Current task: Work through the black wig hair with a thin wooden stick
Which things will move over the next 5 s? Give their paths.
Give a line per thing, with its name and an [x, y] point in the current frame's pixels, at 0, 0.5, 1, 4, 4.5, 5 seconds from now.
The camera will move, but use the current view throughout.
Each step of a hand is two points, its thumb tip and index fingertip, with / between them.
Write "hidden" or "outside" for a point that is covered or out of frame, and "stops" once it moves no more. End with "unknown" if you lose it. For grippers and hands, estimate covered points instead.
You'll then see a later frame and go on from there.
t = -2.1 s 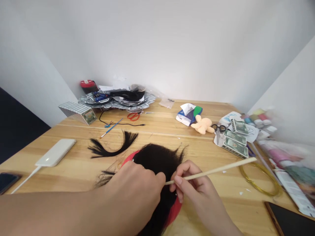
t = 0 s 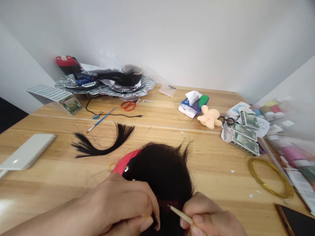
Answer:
thin wooden stick: hidden hidden outside hidden [255, 227] [246, 210]
left hand: outside/[152, 228] [146, 192]/[151, 213] [147, 188]/[157, 204] [149, 205]/[148, 233] [154, 212]/outside [149, 207]/outside

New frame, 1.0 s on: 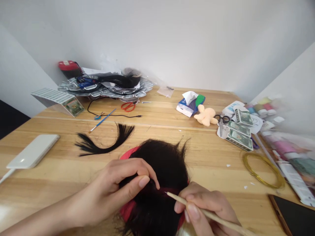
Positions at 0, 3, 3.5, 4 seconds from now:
thin wooden stick: [212, 216] hidden [236, 199] [230, 187]
left hand: [147, 176]/[156, 189] [149, 190]/[149, 211] [153, 192]/[144, 214] [149, 191]/[145, 213]

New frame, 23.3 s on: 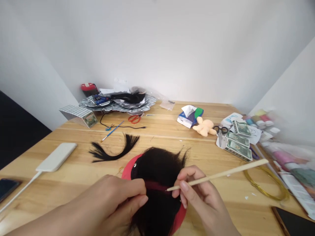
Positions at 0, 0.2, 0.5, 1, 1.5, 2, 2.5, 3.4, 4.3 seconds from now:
thin wooden stick: [218, 175] [216, 175] [215, 175] [213, 174] [211, 173] [211, 172] [209, 173] [211, 173] [209, 173]

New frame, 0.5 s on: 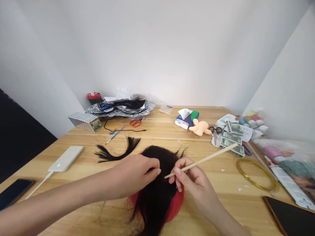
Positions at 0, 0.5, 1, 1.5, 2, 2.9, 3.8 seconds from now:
left hand: [159, 170]/[152, 180] [159, 175]/[153, 179] [156, 174]/[153, 183] [158, 172]/[153, 184] [155, 177]/[152, 188] [158, 172]/[153, 183] [150, 174]/[147, 185]

